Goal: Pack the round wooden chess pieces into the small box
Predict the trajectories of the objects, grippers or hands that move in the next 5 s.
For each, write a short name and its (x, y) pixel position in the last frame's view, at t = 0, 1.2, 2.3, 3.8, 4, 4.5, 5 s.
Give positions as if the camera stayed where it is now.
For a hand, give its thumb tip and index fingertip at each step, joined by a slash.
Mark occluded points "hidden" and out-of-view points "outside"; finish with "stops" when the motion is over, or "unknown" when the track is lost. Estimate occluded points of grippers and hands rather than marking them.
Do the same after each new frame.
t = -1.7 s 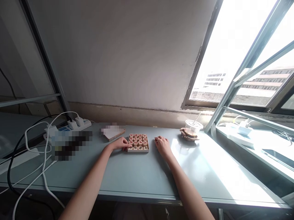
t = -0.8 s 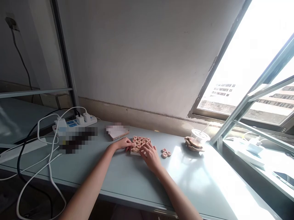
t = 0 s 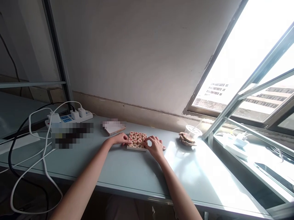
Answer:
round wooden chess piece: hidden (158, 143) (152, 140) hidden hidden hidden hidden
round wooden chess piece: hidden (155, 146) (140, 145) hidden hidden hidden hidden
round wooden chess piece: (164, 149) (164, 149) (164, 149) (164, 149) (161, 147) (154, 142) (149, 146)
right hand: (144, 142)/(145, 141) (157, 146)/(155, 142) (135, 145)/(134, 140) (140, 146)/(139, 142) (145, 141)/(145, 141) (150, 142)/(149, 140) (144, 146)/(144, 144)

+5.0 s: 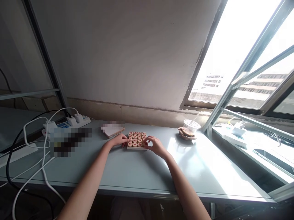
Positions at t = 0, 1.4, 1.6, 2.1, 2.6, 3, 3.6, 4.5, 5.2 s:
small square chess box: (137, 141) (138, 146) (138, 146) (139, 147) (138, 148) (134, 146) (135, 143) (135, 143) (137, 145)
printed cardboard box lid: (113, 130) (139, 132) (140, 132) (139, 139) (137, 140) (136, 139) (136, 140) (111, 125) (115, 130)
left hand: (132, 140)/(125, 146) (129, 126)/(131, 127) (132, 128)/(132, 132) (132, 134)/(126, 139) (131, 137)/(123, 141) (130, 134)/(127, 140) (130, 133)/(130, 133) (118, 125)/(119, 120) (130, 130)/(132, 130)
right hand: (143, 145)/(143, 143) (148, 136)/(145, 136) (150, 134)/(147, 138) (147, 139)/(148, 133) (146, 140)/(146, 135) (143, 142)/(142, 138) (146, 140)/(145, 138) (150, 134)/(153, 128) (147, 137)/(144, 135)

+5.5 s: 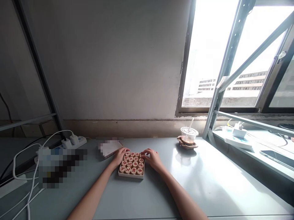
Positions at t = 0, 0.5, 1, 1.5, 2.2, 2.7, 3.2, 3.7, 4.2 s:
round wooden chess piece: (142, 156) (147, 150) (148, 152) (150, 153) (150, 153) (150, 153) (150, 153) (150, 153) hidden
round wooden chess piece: hidden hidden (142, 157) (151, 159) (151, 159) (151, 159) (151, 159) (151, 159) hidden
round wooden chess piece: hidden hidden hidden hidden hidden (139, 171) (141, 168) (154, 165) hidden
right hand: (143, 154)/(142, 154) (147, 150)/(147, 149) (141, 160)/(142, 159) (150, 157)/(152, 156) (142, 163)/(142, 160) (144, 163)/(144, 161) (143, 168)/(143, 165) (152, 160)/(152, 158) (151, 155)/(147, 149)

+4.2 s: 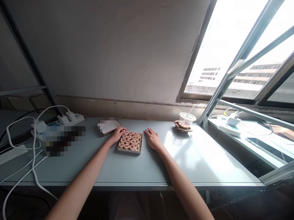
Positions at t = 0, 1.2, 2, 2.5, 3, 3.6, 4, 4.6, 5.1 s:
round wooden chess piece: hidden hidden (139, 140) (143, 138) (147, 137) (158, 136) (158, 136) hidden hidden
round wooden chess piece: hidden hidden hidden hidden hidden hidden (132, 147) (144, 140) (159, 137)
right hand: (148, 135)/(145, 130) (158, 130)/(157, 130) (138, 141)/(139, 138) (144, 140)/(142, 135) (147, 137)/(147, 136) (139, 146)/(137, 141) (134, 156)/(131, 149) (144, 142)/(145, 139) (158, 138)/(157, 137)

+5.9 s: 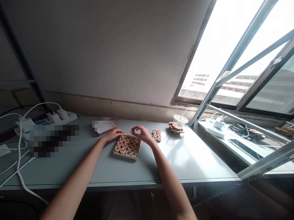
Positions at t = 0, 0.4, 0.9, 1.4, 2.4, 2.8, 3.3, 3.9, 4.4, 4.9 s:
round wooden chess piece: (133, 131) (152, 132) (152, 132) hidden hidden hidden hidden hidden hidden hidden
left hand: (124, 134)/(125, 135) (124, 135)/(125, 136) (124, 135)/(126, 135) (124, 135)/(125, 136) (123, 135)/(125, 136) (120, 130)/(123, 129) unknown
right hand: (132, 133)/(132, 131) (151, 130)/(149, 128) (129, 142)/(126, 139) (148, 133)/(146, 128) (148, 133)/(148, 131) unknown

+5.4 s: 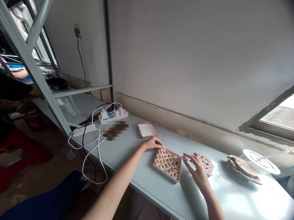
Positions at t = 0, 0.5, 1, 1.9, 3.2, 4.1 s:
round wooden chess piece: (185, 158) hidden hidden (221, 184) stops
right hand: (184, 161)/(182, 154) (194, 165)/(193, 164) (186, 155)/(189, 147) (171, 150)/(166, 144) (182, 149)/(178, 144) (196, 157)/(191, 155)

